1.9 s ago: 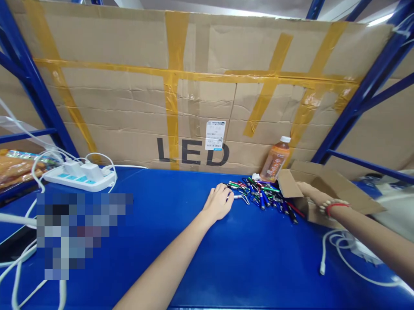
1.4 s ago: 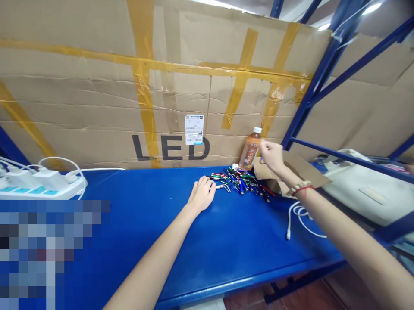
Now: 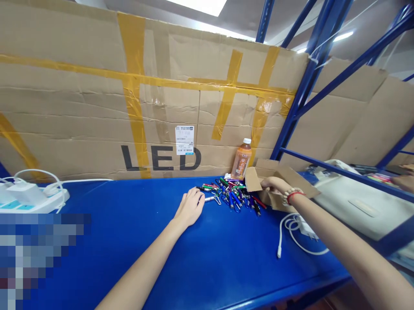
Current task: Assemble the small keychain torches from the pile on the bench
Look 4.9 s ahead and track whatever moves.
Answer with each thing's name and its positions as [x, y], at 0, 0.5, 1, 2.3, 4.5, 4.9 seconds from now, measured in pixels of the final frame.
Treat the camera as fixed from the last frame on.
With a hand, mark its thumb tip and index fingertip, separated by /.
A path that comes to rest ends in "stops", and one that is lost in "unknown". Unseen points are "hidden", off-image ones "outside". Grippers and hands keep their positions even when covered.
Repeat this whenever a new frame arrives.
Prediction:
left hand: [203, 196]/[206, 198] [204, 195]/[206, 198] [203, 195]/[206, 198] [202, 196]/[204, 198] [197, 197]/[199, 193] [188, 196]/[193, 193]

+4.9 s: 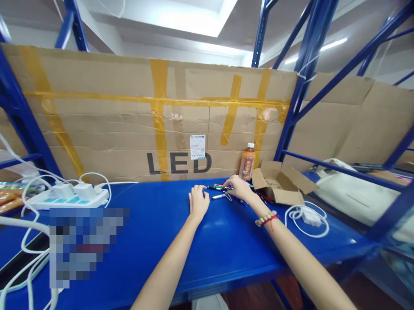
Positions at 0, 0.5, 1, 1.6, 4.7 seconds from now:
silver keychain torch with clip: [219, 196] [197, 205] [197, 199] [195, 200] [220, 191]
dark blue torch body: hidden [190, 197] hidden hidden [197, 206]
left hand: [205, 192]/[208, 189] [192, 194]/[195, 194] [192, 196]/[192, 202] [188, 193]/[188, 200] [204, 205]/[203, 208]
right hand: [231, 191]/[226, 188] [196, 206]/[196, 204] [193, 202]/[190, 201] [191, 201]/[191, 202] [238, 191]/[238, 186]

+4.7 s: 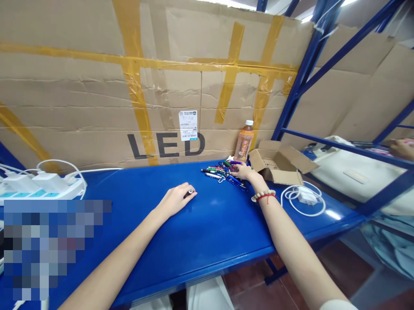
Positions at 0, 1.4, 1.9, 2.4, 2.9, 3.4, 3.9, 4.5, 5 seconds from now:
dark blue torch body: [189, 194] [189, 194] [188, 194] [188, 194] [189, 194] [189, 192] [190, 185] stops
right hand: [232, 175]/[232, 169] [244, 182]/[244, 180] [233, 183]/[228, 171] [239, 169]/[236, 167] [231, 170]/[228, 169] [231, 167]/[230, 168] [193, 184]/[194, 182] [202, 178]/[201, 176] [230, 176]/[229, 172]

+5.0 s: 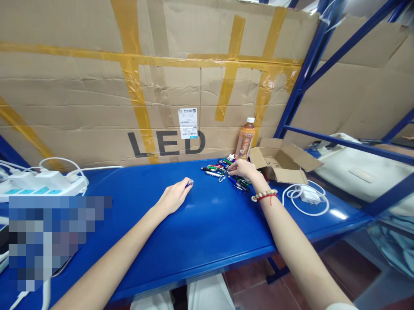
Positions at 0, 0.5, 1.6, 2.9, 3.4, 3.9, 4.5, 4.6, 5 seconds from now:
right hand: [230, 174]/[229, 170] [237, 168]/[236, 165] [245, 165]/[243, 163] unknown

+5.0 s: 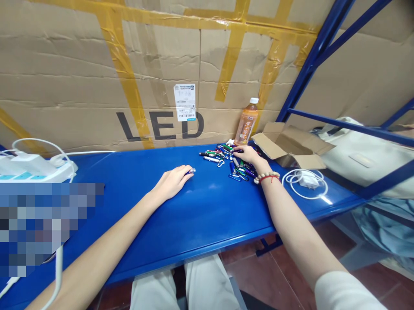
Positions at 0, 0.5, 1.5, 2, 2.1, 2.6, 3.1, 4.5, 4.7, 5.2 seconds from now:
dark blue torch body: [191, 171] [190, 170] [189, 169] [189, 169] [189, 169] [187, 168] [186, 167] stops
green keychain torch: [212, 154] [212, 154] [212, 154] [212, 154] [212, 154] [212, 154] [212, 154] [212, 154] [209, 155] [201, 158]
left hand: [193, 173]/[194, 173] [192, 172]/[192, 173] [192, 172]/[190, 175] [192, 172]/[190, 175] [192, 172]/[190, 175] [191, 170]/[190, 172] [189, 168]/[187, 172] stops
right hand: [235, 154]/[234, 150] [249, 151]/[244, 149] [243, 145]/[243, 145] unknown

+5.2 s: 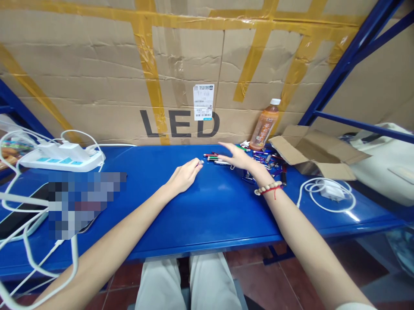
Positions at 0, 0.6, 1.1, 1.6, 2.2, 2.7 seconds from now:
right hand: [219, 157]/[217, 145] [222, 163]/[221, 156] [231, 153]/[224, 150] [222, 157]/[216, 155] [225, 155]/[222, 156] [221, 157]/[220, 156]

